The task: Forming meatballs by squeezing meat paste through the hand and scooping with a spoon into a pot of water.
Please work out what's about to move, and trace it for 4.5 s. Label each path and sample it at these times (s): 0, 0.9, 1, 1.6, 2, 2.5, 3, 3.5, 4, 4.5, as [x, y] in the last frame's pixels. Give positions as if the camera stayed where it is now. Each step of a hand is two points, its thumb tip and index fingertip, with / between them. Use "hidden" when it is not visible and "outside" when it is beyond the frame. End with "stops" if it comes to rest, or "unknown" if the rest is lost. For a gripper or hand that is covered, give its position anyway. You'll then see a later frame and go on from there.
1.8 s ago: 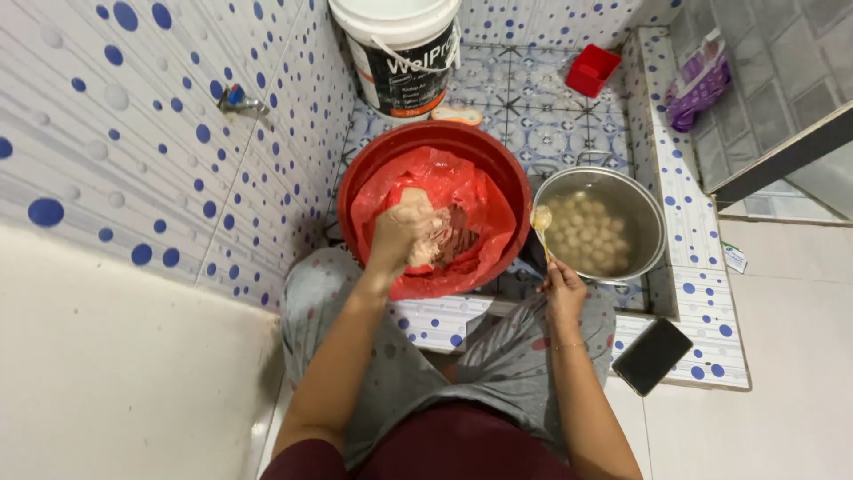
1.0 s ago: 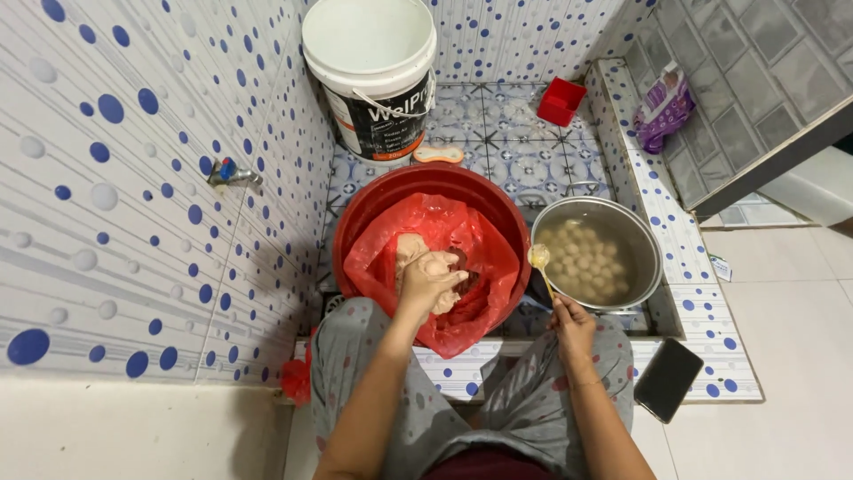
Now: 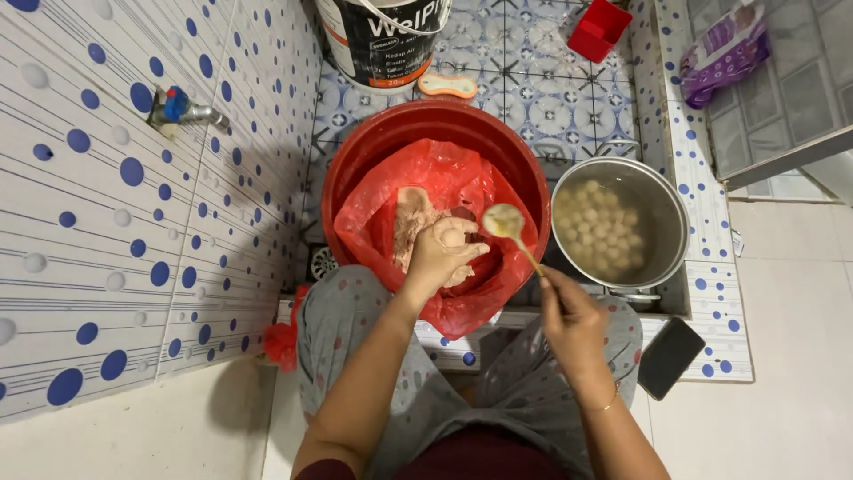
gold metal spoon: [518, 241] [477, 251] [479, 260] [660, 244] [664, 247] [515, 261] [485, 269] [486, 276] [569, 247] [561, 241]
raw meatball: [452, 236] [457, 240] [461, 245] [650, 231] hidden hidden hidden hidden hidden hidden
left hand: [487, 251]/[472, 229] [452, 240]/[456, 243] [454, 245]/[455, 246] [450, 247]/[448, 249] [451, 245]/[449, 248] [465, 234]/[456, 233] [491, 239]/[500, 231] [449, 191]/[442, 193] [481, 219]/[453, 228] [471, 208]/[464, 205]
right hand: [544, 281]/[540, 267] [501, 282]/[493, 276] [506, 285]/[497, 280] [671, 261]/[669, 258] [677, 259]/[677, 258] [538, 281]/[532, 276] [503, 282]/[499, 275] [511, 297]/[504, 290] [579, 277]/[576, 269] [574, 272]/[571, 263]

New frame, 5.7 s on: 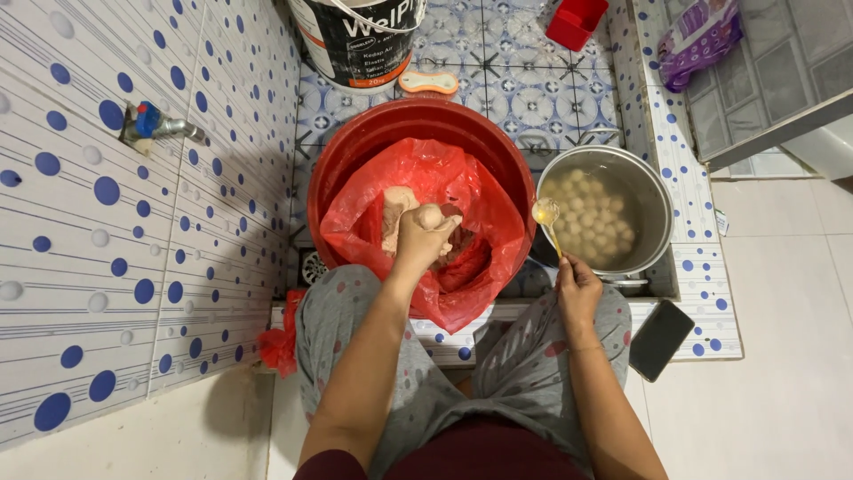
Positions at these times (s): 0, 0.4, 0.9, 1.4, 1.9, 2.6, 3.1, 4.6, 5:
gold metal spoon: [550, 229] [551, 230] [550, 229] [550, 230] [550, 229] [550, 229] [548, 223] [552, 228] [656, 217]
raw meatball: [429, 216] [436, 214] [431, 214] [437, 216] [430, 212] [436, 216] [439, 214] [535, 203] [645, 205]
left hand: [456, 217]/[447, 228] [464, 210]/[457, 215] [456, 217]/[446, 228] [469, 216]/[458, 208] [470, 217]/[449, 228] [465, 224]/[451, 226] [467, 210]/[460, 214] [451, 228]/[453, 230] [446, 231]/[444, 236]
right hand: [565, 259]/[562, 251] [564, 259]/[561, 251] [564, 259]/[561, 252] [563, 259]/[561, 251] [565, 260]/[561, 252] [565, 259]/[561, 252] [566, 260]/[562, 250] [578, 252]/[573, 260] [666, 234]/[665, 230]

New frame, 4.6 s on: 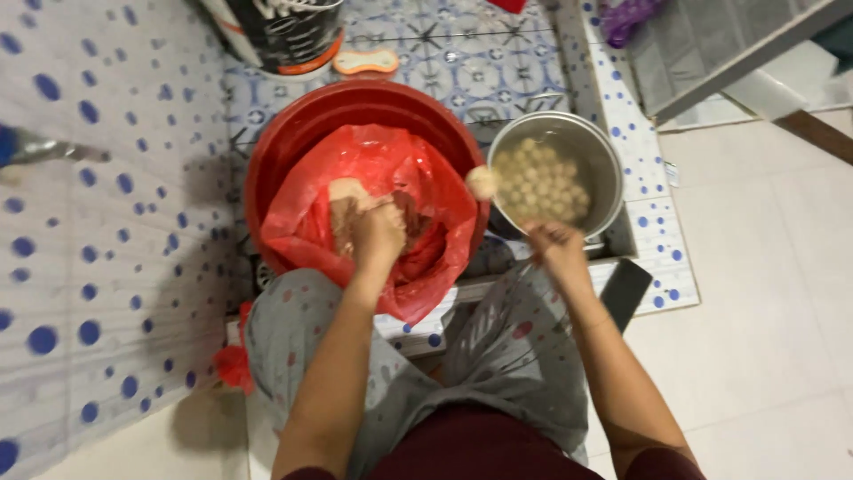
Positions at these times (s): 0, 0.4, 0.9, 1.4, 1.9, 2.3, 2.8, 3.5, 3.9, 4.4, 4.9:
gold metal spoon: [501, 207] [606, 180] [598, 164] [435, 249] [429, 243] [427, 247] [417, 235] [438, 253] [414, 300] [416, 318] [436, 312]
raw meatball: [481, 183] [594, 169] hidden hidden hidden hidden hidden hidden hidden hidden hidden
left hand: [400, 219]/[402, 220] [396, 222]/[395, 227] [401, 209]/[396, 217] [408, 208]/[388, 212] [421, 207]/[433, 199] [353, 181]/[362, 208] [376, 195]/[397, 201] [407, 205]/[380, 192] [351, 179]/[364, 196] [386, 207]/[372, 200] [360, 183]/[372, 223]
right hand: [529, 228]/[526, 237] [617, 197]/[616, 193] [611, 187]/[607, 185] [459, 266]/[452, 264] [453, 263]/[445, 257] [454, 275]/[440, 263] [458, 265]/[445, 250] [468, 272]/[462, 266] [452, 319]/[442, 315] [457, 333]/[437, 326] [478, 334]/[457, 320]

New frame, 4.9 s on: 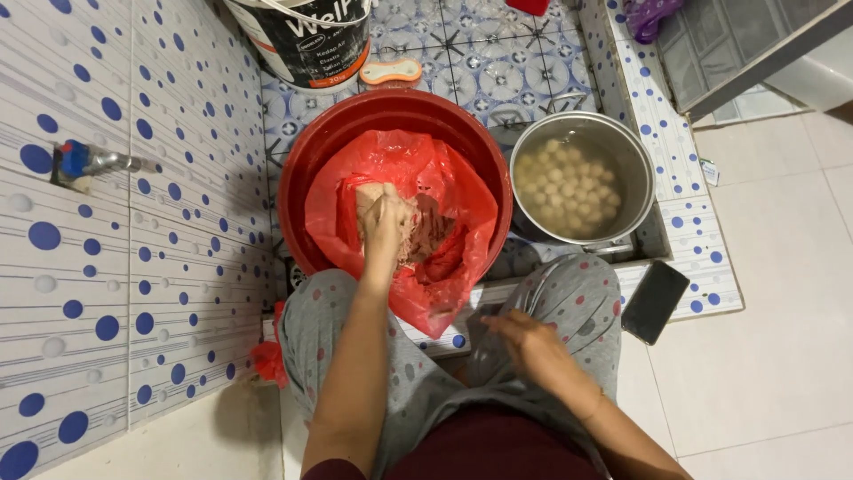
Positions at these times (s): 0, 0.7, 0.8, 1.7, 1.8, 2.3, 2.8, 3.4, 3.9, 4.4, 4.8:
gold metal spoon: [460, 312] [525, 235] [544, 226] [557, 217] [557, 217] [558, 218] [529, 213] [440, 216] [448, 236] [619, 197] [627, 198]
raw meatball: hidden [395, 212] [396, 211] [402, 211] [404, 211] [398, 218] [406, 218] [410, 218] [427, 223] [603, 181] hidden
left hand: [386, 188]/[397, 225] [429, 215]/[412, 228] [427, 209]/[413, 223] [410, 204]/[419, 217] [410, 207]/[416, 212] [429, 217]/[421, 222] [435, 215]/[425, 211] [446, 223]/[434, 223] [425, 228]/[428, 223] [427, 221]/[422, 223] [421, 208]/[411, 222]
right hand: [502, 334]/[481, 320] [554, 267]/[551, 255] [568, 260]/[563, 248] [573, 252]/[570, 240] [573, 252]/[570, 240] [573, 252]/[570, 240] [552, 248]/[546, 238] [484, 249]/[469, 237] [480, 257]/[472, 251] [631, 208]/[630, 206] [645, 210]/[644, 206]

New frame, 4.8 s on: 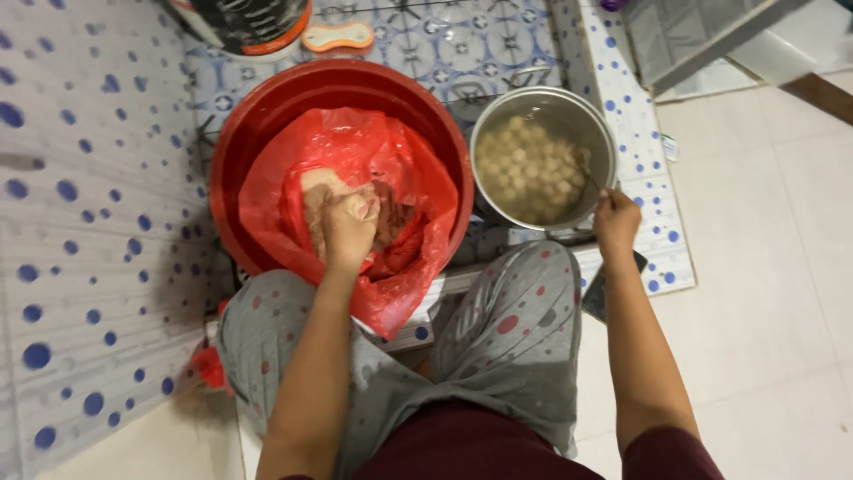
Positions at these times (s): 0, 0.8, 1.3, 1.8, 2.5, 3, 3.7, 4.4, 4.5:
gold metal spoon: [590, 179] [530, 190] [532, 187] [530, 189] [527, 184] [525, 182] [530, 190] [523, 186] [524, 187]
left hand: [375, 195]/[365, 211] [395, 230]/[392, 231] [381, 206]/[377, 193] [390, 201]/[372, 200] [387, 230]/[365, 224] [388, 261]/[362, 242] [386, 274]/[379, 260] [328, 188]/[321, 176] [307, 173]/[325, 177]
right hand: [607, 191]/[606, 188] [547, 226]/[538, 218] [547, 223]/[539, 216] [545, 224]/[539, 216] [543, 219]/[535, 212] [542, 215]/[533, 209] [545, 224]/[538, 216] [539, 219]/[534, 213] [540, 219]/[533, 214]

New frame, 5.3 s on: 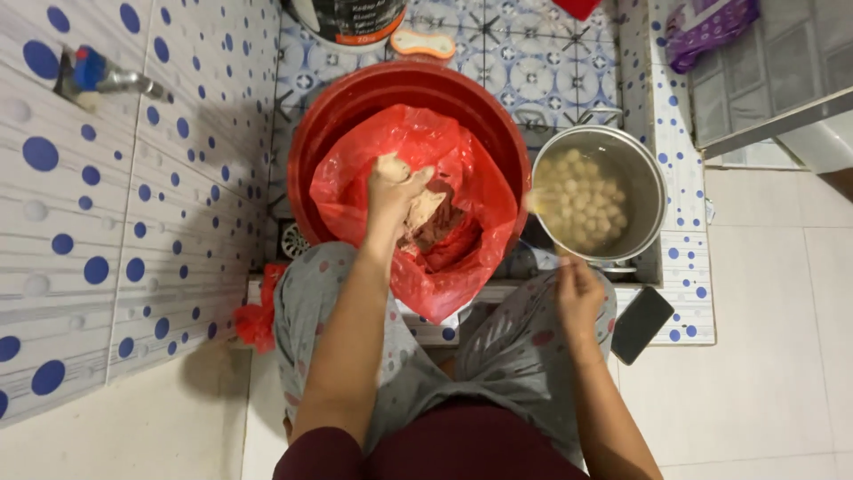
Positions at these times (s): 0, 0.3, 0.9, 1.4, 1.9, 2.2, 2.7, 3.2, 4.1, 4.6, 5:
gold metal spoon: [549, 227] [455, 266] [441, 309] [477, 280] [482, 274] [492, 270] [494, 269] [496, 268] [506, 252] [508, 249] [520, 208]
raw meatball: hidden hidden [404, 171] [418, 174] [419, 184] [426, 178] [425, 186] [433, 183] [439, 185] [433, 189] [445, 184]
left hand: [433, 176]/[407, 169] [409, 153]/[419, 170] [438, 170]/[414, 178] [443, 169]/[437, 170] [454, 194]/[440, 196] [438, 172]/[438, 193] [455, 200]/[443, 195] [462, 186]/[456, 179] [468, 193]/[458, 179] [465, 195]/[447, 204] [473, 188]/[462, 179]
right hand: [565, 262]/[561, 258] [488, 298]/[477, 285] [482, 345]/[464, 317] [505, 319]/[500, 298] [511, 310]/[504, 295] [518, 303]/[511, 290] [520, 302]/[513, 289] [521, 301]/[515, 287] [532, 291]/[523, 279] [532, 287]/[525, 274] [544, 250]/[538, 234]

